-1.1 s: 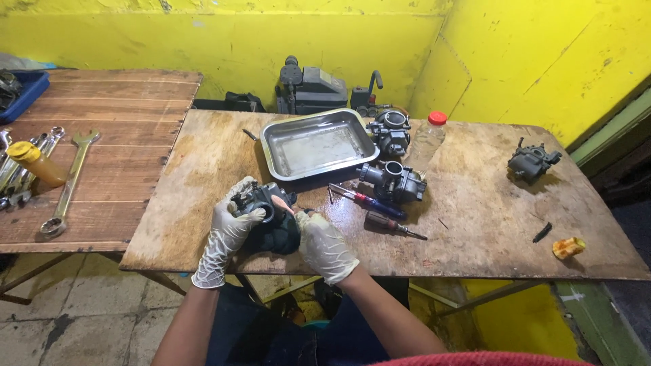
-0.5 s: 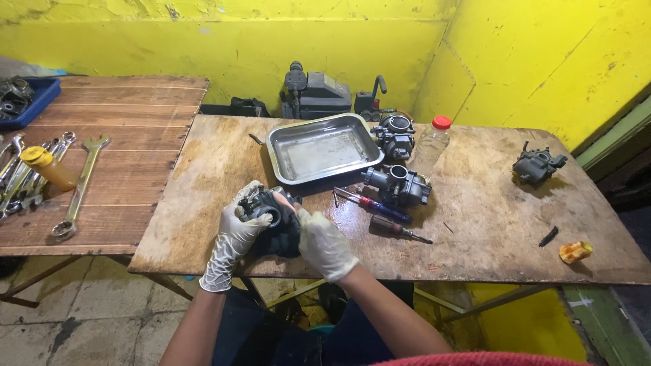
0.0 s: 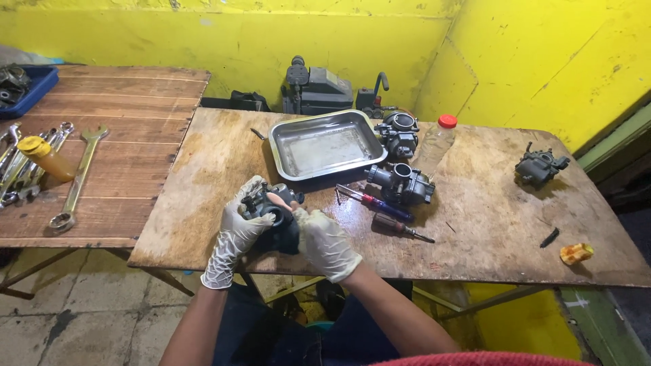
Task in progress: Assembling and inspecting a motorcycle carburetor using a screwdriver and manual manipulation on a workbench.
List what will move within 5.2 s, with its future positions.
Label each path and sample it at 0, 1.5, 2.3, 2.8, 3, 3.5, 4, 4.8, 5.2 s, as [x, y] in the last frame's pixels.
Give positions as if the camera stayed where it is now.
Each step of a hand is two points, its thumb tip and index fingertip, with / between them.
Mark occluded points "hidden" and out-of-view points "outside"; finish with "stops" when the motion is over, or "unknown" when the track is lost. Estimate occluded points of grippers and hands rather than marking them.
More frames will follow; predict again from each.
grey metal carburetor: [270, 204] [257, 192] [264, 206] [277, 218] [272, 218] [283, 215] stops
pink toothbrush: [288, 207] [311, 206] [297, 191] [306, 193] [300, 193] [309, 186] [309, 155] [306, 202] [312, 220]
left hand: [274, 211]/[258, 178] [244, 186]/[247, 181] [232, 181]/[257, 189] [240, 188]/[249, 200] [257, 204]/[257, 185] [298, 241]/[280, 189] stops
right hand: [292, 221]/[293, 209] [324, 224]/[319, 224] [272, 217]/[280, 186] [293, 217]/[306, 210] [291, 217]/[306, 210] [305, 205]/[304, 198] [313, 155]/[316, 154] [318, 207]/[312, 204] [314, 233]/[310, 227]

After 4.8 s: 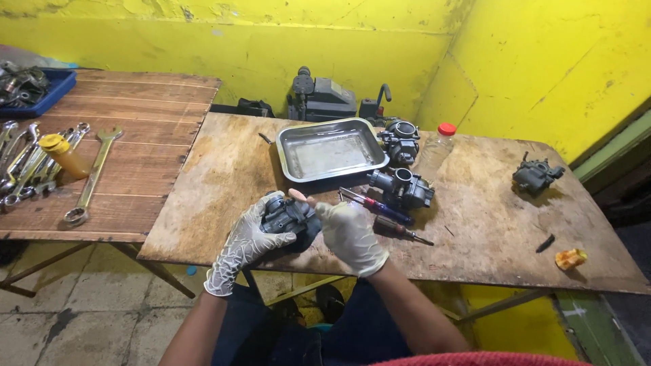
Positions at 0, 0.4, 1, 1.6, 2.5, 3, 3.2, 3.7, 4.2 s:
pink toothbrush: [310, 202] [316, 220] [317, 223] [309, 218] [337, 226] [324, 233] [326, 231] [309, 215] [298, 228]
right hand: [322, 208]/[316, 204] [317, 233]/[314, 227] [322, 232]/[320, 227] [308, 235]/[312, 222] [343, 245]/[336, 233] [331, 249]/[322, 232] [334, 249]/[325, 233] [302, 217]/[314, 231] [298, 230]/[291, 216]

